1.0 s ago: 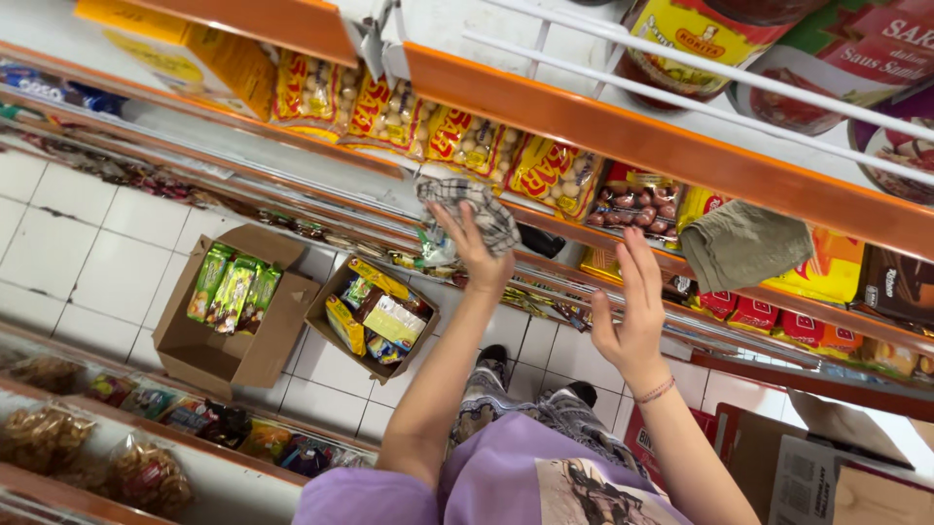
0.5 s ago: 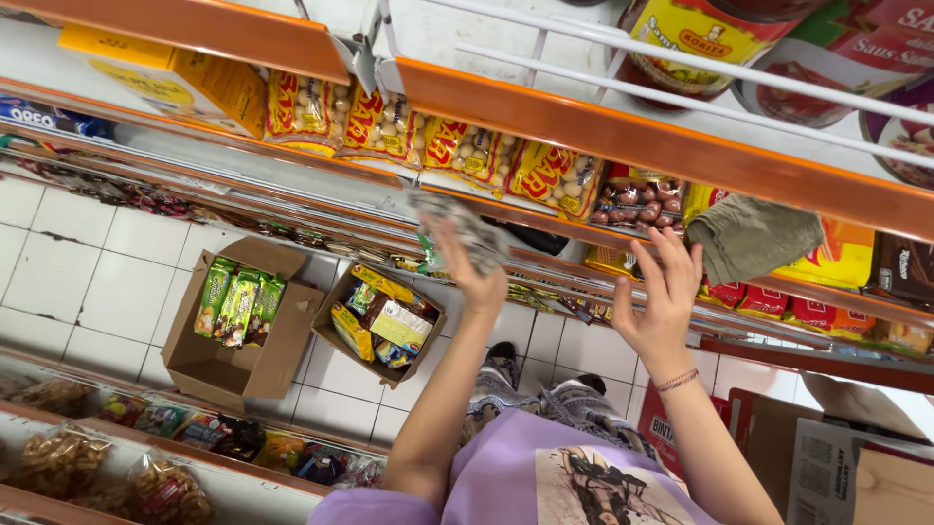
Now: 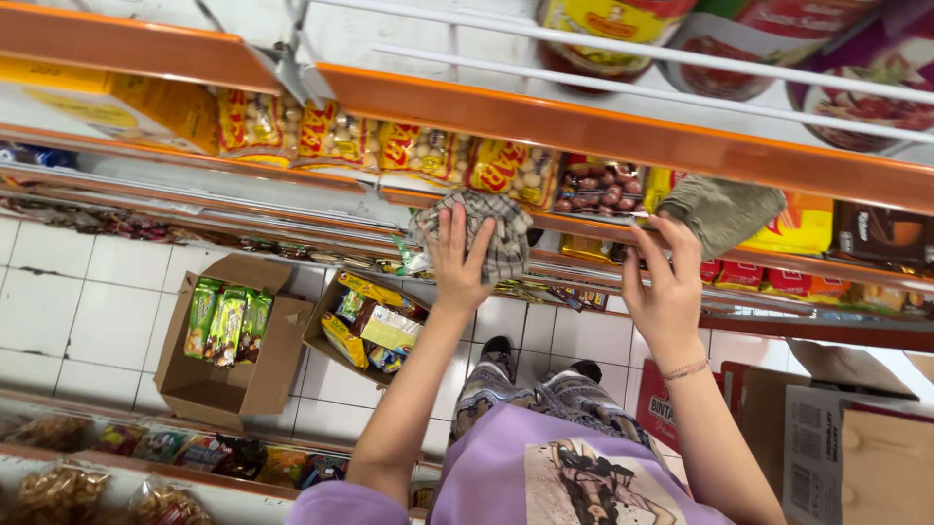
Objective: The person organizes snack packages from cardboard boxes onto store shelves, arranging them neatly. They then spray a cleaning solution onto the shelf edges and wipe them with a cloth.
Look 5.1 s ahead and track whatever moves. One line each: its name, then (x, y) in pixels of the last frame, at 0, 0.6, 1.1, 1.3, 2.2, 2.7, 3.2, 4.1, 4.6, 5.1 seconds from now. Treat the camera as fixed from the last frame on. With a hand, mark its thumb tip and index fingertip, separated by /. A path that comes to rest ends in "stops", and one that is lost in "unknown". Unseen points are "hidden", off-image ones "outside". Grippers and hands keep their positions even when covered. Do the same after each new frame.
gray checkered cloth: (476, 233) (564, 258) (425, 231) (379, 235) (515, 245) (576, 254) (637, 264) (795, 311) (932, 348) outside
left hand: (508, 259)/(502, 224) (582, 267)/(613, 247) (446, 232)/(454, 218) (407, 244)/(384, 220) (520, 257)/(548, 229) (596, 262)/(620, 240) (660, 273)/(692, 254) (820, 318)/(868, 317) outside outside
right hand: (636, 252)/(636, 229) (640, 265)/(637, 254) (637, 262)/(631, 256) (636, 258)/(630, 255) (701, 257)/(732, 236) (687, 250)/(700, 219) (784, 264)/(793, 248) outside outside outside

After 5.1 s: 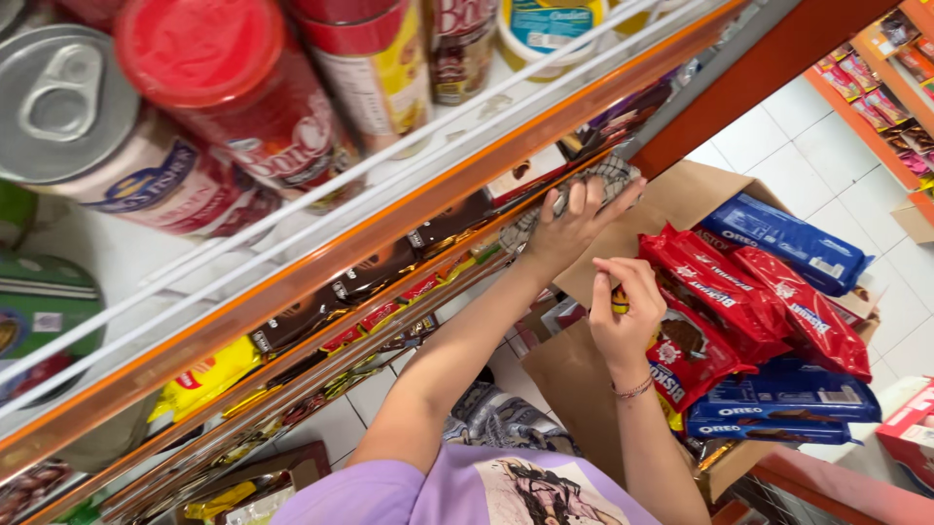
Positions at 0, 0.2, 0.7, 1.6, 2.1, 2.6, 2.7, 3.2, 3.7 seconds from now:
gray checkered cloth: (572, 198) (615, 191) (509, 239) (391, 292) (169, 420) outside (29, 523) outside (126, 486)
left hand: (601, 194)/(637, 178) (634, 201)/(668, 172) (537, 234)/(560, 197) (416, 283)/(416, 258) (216, 412)/(140, 417) outside (71, 511)/outside outside outside/(76, 487)
right hand: (603, 272)/(600, 262) (620, 272)/(617, 262) (626, 260)/(624, 249) (457, 297)/(447, 287) (276, 421)/(254, 423) (150, 517)/(125, 524) outside outside (179, 485)/(169, 447)

